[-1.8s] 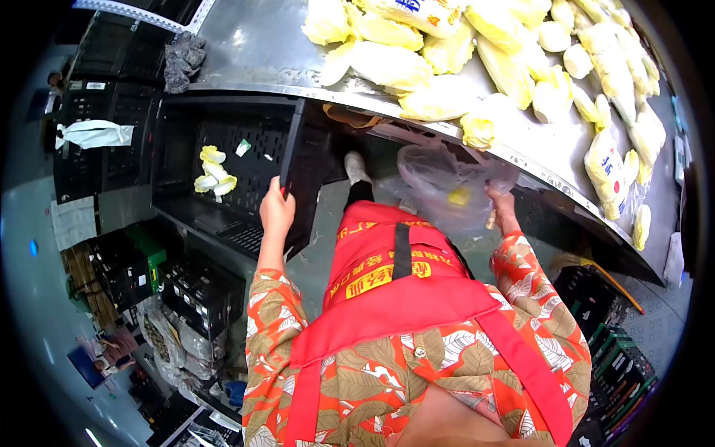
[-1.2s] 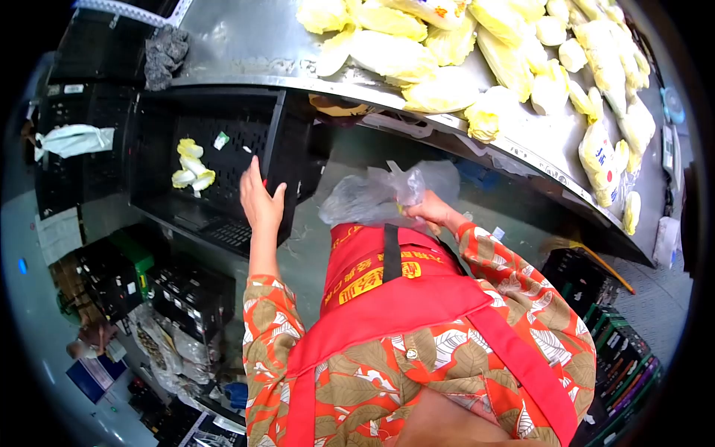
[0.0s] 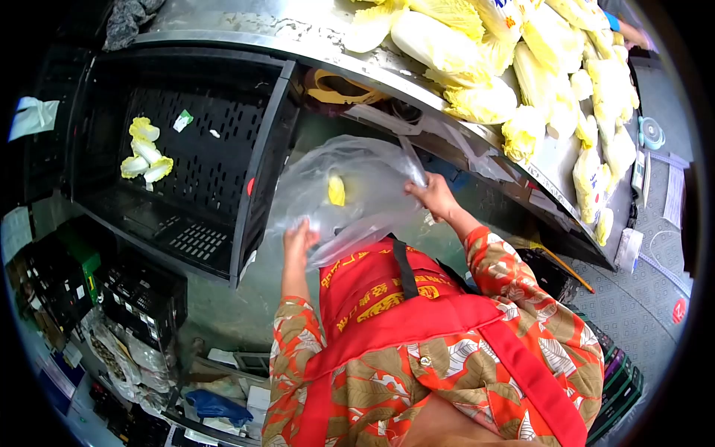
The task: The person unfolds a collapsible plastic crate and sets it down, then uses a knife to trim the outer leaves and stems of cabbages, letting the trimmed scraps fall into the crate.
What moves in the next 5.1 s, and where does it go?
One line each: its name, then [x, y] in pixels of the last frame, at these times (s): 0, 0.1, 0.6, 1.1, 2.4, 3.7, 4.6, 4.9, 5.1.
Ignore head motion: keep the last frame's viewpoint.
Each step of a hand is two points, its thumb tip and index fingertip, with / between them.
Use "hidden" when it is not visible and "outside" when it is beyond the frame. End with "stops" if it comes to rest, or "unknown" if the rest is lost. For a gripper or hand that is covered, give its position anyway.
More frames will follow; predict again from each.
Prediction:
clear plastic bag: [344, 196] [339, 200] [342, 183] [349, 148] [349, 148] hidden hidden hidden hidden
kitchen knife: [413, 162] [414, 168] [416, 157] [416, 175] [483, 156] [390, 48] [181, 185] [172, 209] [167, 220]
napa cabbage: [438, 47] [438, 47] [438, 47] [438, 47] [438, 47] [300, 115] [223, 188] [218, 199] [212, 206]
left hand: [306, 220]/[307, 225] [300, 213]/[303, 216] [285, 208]/[284, 212] [332, 236]/[330, 236] unknown
right hand: [408, 188]/[411, 186] [401, 192]/[402, 187] [398, 179]/[400, 170] [418, 201]/[420, 192] [484, 203]/[490, 158] [419, 81]/[394, 56] [229, 143]/[219, 138] [211, 165]/[202, 159] [199, 181]/[193, 175]

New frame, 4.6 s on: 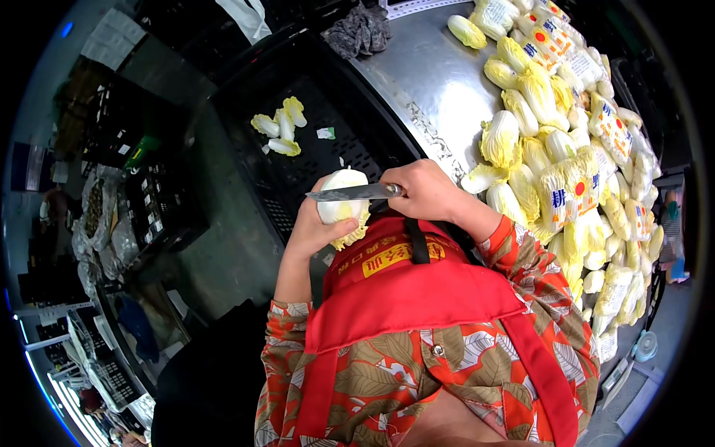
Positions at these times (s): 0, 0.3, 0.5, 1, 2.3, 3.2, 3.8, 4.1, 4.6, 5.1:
kitchen knife: [357, 192] [339, 196] [330, 198] [322, 205] [318, 149] [322, 142] [312, 124] [320, 135] [304, 144] [318, 112]
napa cabbage: [344, 205] [336, 207] [328, 208] [320, 217] [318, 190] [318, 186] [303, 187] [333, 179] [324, 174] [300, 183]
left hand: [356, 223]/[346, 179] [343, 226]/[335, 182] [332, 225]/[323, 182] [319, 234]/[314, 193] [299, 187]/[304, 174] [313, 180]/[301, 162] [260, 181]/[292, 163] [319, 180]/[299, 163] [316, 188]/[287, 170] [265, 178]/[288, 160]
right hand: [397, 197]/[392, 190] [380, 197]/[375, 190] [368, 199]/[365, 192] [352, 202]/[354, 201] [314, 197]/[315, 153] [324, 183]/[326, 163] [309, 171]/[315, 153] [321, 177]/[322, 165] [321, 179]/[307, 162] [320, 149]/[329, 117]

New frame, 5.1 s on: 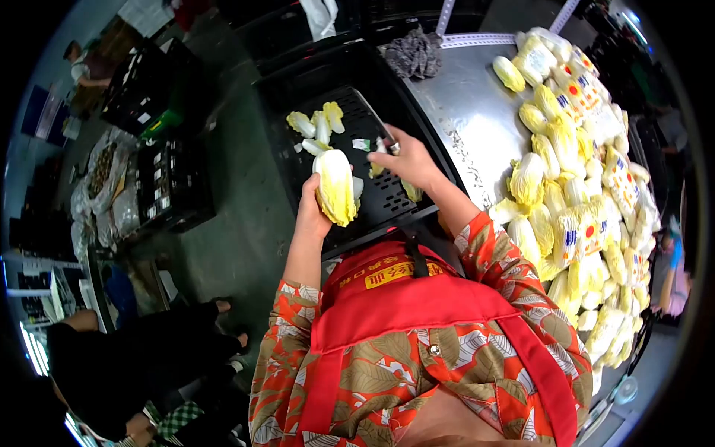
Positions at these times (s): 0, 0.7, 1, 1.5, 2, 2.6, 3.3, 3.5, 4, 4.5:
kitchen knife: [377, 121] [383, 127] [351, 153] [370, 110] [365, 153] [374, 140] [363, 155] [375, 120] [375, 138] [377, 146]
napa cabbage: [336, 187] [349, 204] [345, 202] [333, 206] [359, 199] [357, 191] [364, 194] [347, 198] [356, 186] [344, 185]
left hand: [315, 172]/[338, 160] [349, 194]/[359, 165] [361, 198]/[346, 171] [319, 191]/[328, 180] [362, 193]/[355, 175] [332, 164]/[354, 158] [374, 186]/[361, 161] [334, 177]/[347, 156] [325, 164]/[350, 155] [331, 165]/[344, 159]
right hand: [373, 156]/[383, 128] [391, 160]/[390, 135] [364, 181]/[361, 166] [367, 144]/[365, 136] [369, 196]/[366, 180] [369, 181]/[372, 167] [380, 183]/[375, 163] [395, 151]/[390, 132] [368, 184]/[366, 167] [374, 187]/[372, 173]

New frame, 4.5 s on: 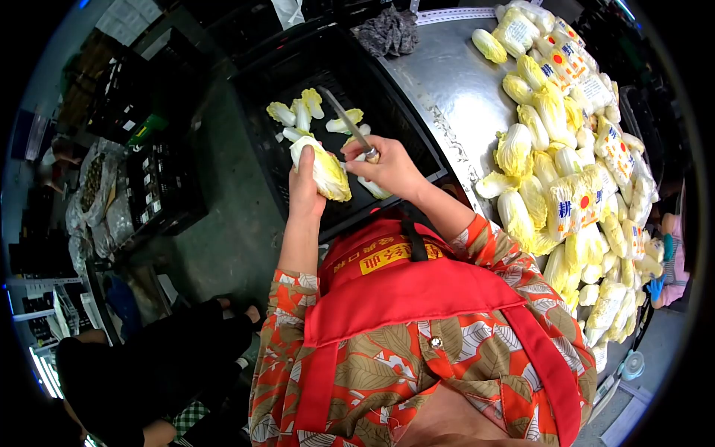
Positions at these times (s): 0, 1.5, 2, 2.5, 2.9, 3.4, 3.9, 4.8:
kitchen knife: [350, 125] [337, 140] [353, 91] [354, 130] [360, 128] [368, 137] [371, 143] [349, 166]
napa cabbage: [321, 169] [338, 180] [312, 181] [324, 163] [317, 166] [309, 171] [314, 175] [330, 175]
left hand: [304, 149]/[320, 143] [343, 167]/[334, 145] [300, 166]/[315, 142] [308, 148]/[320, 127] [319, 149]/[316, 142] [277, 162]/[315, 133] [303, 170]/[321, 145] [359, 177]/[347, 156]
right hand: [350, 167]/[347, 153] [354, 166]/[347, 145] [362, 118]/[371, 100] [338, 176]/[335, 156] [357, 169]/[352, 156] [362, 177]/[362, 174] [361, 187]/[370, 188] [385, 177]/[374, 166]

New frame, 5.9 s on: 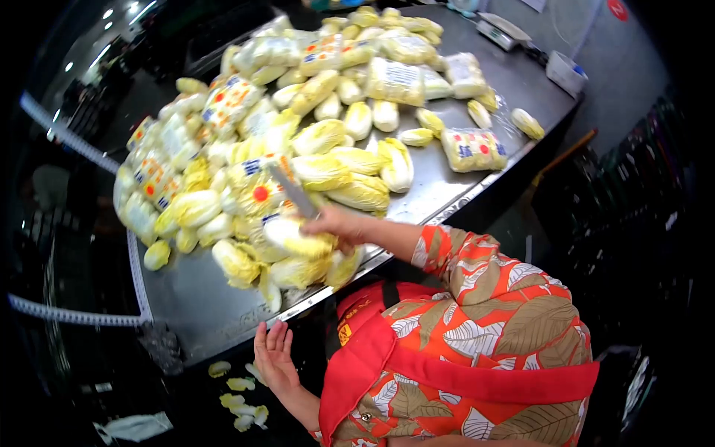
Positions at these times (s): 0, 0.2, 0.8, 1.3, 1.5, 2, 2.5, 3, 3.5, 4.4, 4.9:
kitchen knife: [294, 192] [396, 124] [490, 73] [357, 196] [355, 202] [341, 188] [251, 349] [264, 418] [279, 439] [268, 419] outside
napa cabbage: [297, 237] [364, 165] [353, 159] [353, 159] [353, 159] [353, 159] hidden hidden hidden hidden hidden
napa cabbage: [344, 266] [344, 266] [344, 266] [343, 252] [346, 250] [326, 232] [257, 353] [266, 412] [288, 436] outside [287, 444]
left hand: [255, 346]/[261, 324] [262, 321]/[275, 315] [286, 274]/[289, 265] [351, 264]/[326, 236] [358, 263]/[337, 225] [339, 247]/[292, 212] [269, 354]/[235, 351] [274, 414]/[246, 416] [291, 442]/[264, 439] outside [293, 444]/outside
right hand: [300, 234]/[290, 222] [382, 146]/[378, 150] [474, 83]/[472, 85] [370, 217]/[360, 212] [368, 224]/[359, 220] [341, 228]/[327, 206] [266, 330]/[255, 333] [265, 397]/[260, 397] [271, 421]/[268, 421] [271, 402]/[267, 402] [282, 430]/[279, 428]

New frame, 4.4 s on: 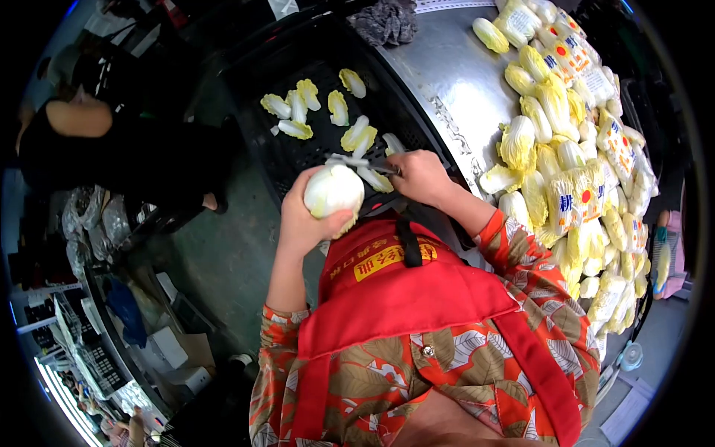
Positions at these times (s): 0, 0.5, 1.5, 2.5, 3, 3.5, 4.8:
kitchen knife: [363, 163] [341, 189] [364, 131] [335, 134] [344, 125] [330, 129] [338, 104]
napa cabbage: [334, 198] [335, 190] [331, 192] [334, 178] [335, 170] [324, 182] [322, 195]
left hand: [351, 213]/[329, 172] [358, 208]/[330, 171] [328, 181]/[320, 163] [337, 172]/[315, 152] [340, 167]/[316, 145] [288, 165]/[324, 150] [295, 180]/[320, 158]
right hand: [395, 175]/[390, 167] [378, 194]/[376, 188] [369, 173]/[371, 157] [341, 184]/[336, 147] [353, 174]/[350, 144] [334, 172]/[332, 155] [348, 139]/[353, 110]

